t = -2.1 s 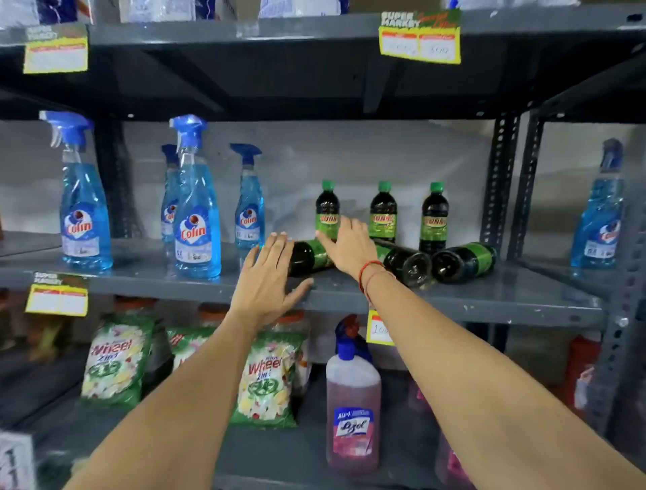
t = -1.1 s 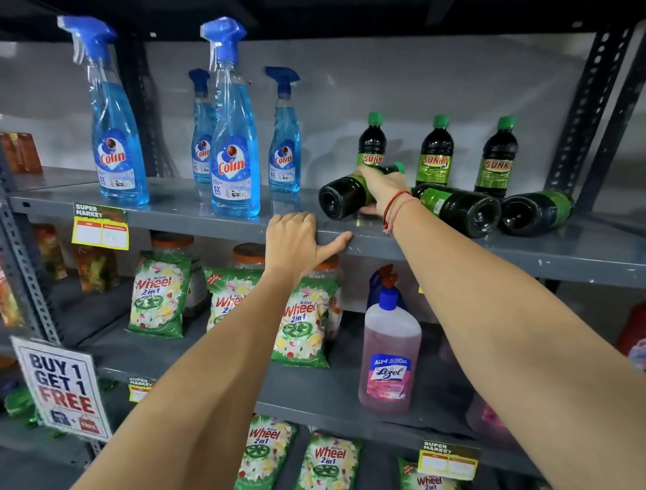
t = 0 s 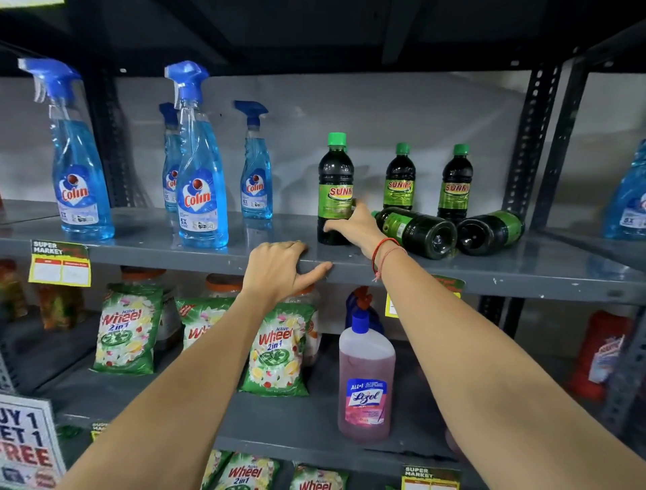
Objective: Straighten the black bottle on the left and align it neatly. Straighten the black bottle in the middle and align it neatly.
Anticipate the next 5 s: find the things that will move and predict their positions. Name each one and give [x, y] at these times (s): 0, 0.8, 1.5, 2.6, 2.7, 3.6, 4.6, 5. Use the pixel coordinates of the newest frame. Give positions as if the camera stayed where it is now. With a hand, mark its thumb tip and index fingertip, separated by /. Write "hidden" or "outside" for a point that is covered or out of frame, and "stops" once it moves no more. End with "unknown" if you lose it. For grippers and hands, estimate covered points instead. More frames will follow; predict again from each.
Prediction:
black Sunny bottle with green cap: [416, 232] [416, 232] [416, 232] [420, 194] [419, 194] [413, 194] [413, 194] [422, 198]
left hand: [328, 261]/[300, 253] [329, 260]/[300, 257] [306, 241]/[289, 241] [413, 252]/[382, 264] [412, 252]/[381, 262] [417, 255]/[382, 265] [424, 261]/[383, 269] [430, 268]/[381, 271]
right hand: [317, 228]/[340, 207] [311, 232]/[330, 218] [352, 185]/[375, 175] [392, 209]/[431, 196] [393, 214]/[427, 199] [401, 218]/[421, 208] [387, 225]/[421, 214] [390, 232]/[427, 218]

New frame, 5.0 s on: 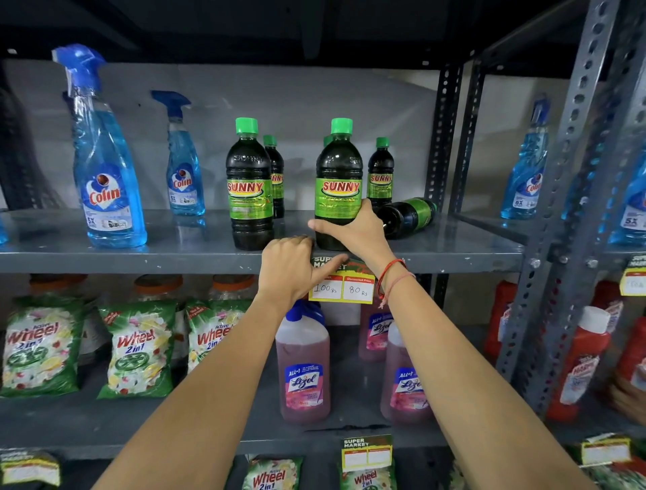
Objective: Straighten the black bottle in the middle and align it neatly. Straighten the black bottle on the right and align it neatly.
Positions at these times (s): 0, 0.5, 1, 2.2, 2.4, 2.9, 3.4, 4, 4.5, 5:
black Sunny bottle with green cap: [407, 217] [407, 217] [399, 219] [408, 184] [407, 185] [409, 185] [415, 188] [412, 188] [411, 189] [417, 189]
left hand: [345, 252]/[306, 259] [332, 232]/[310, 220] [407, 248]/[380, 259] [418, 254]/[380, 254] [418, 253]/[381, 253] [419, 254]/[382, 255] [420, 256]/[382, 262] [422, 241]/[399, 229] [420, 243]/[402, 227] [397, 234]/[384, 214]
right hand: [309, 222]/[346, 207] [393, 169]/[403, 178] [392, 197]/[402, 210] [394, 215]/[418, 196] [390, 217]/[421, 195] [388, 214]/[414, 197] [398, 219]/[417, 204] [422, 238]/[421, 217] [420, 235]/[423, 215] [430, 220]/[443, 200]

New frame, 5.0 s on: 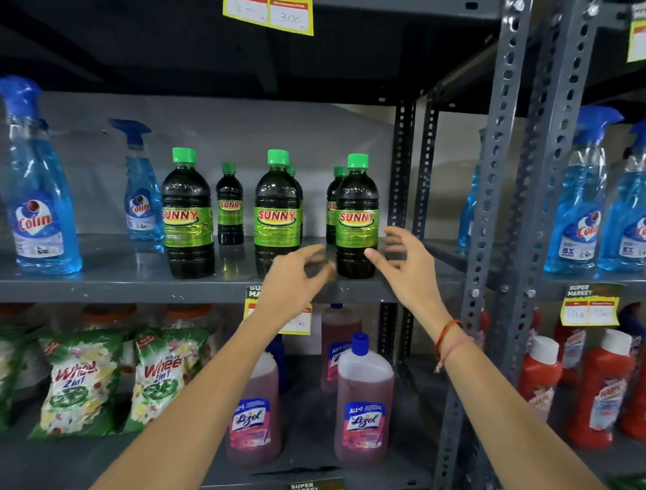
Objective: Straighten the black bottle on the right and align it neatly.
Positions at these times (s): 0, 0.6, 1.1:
left hand: [332, 263]/[323, 243] [268, 272]/[254, 230] [266, 272]/[264, 240]
right hand: [366, 250]/[382, 230] [267, 254]/[298, 222] [270, 255]/[293, 220]

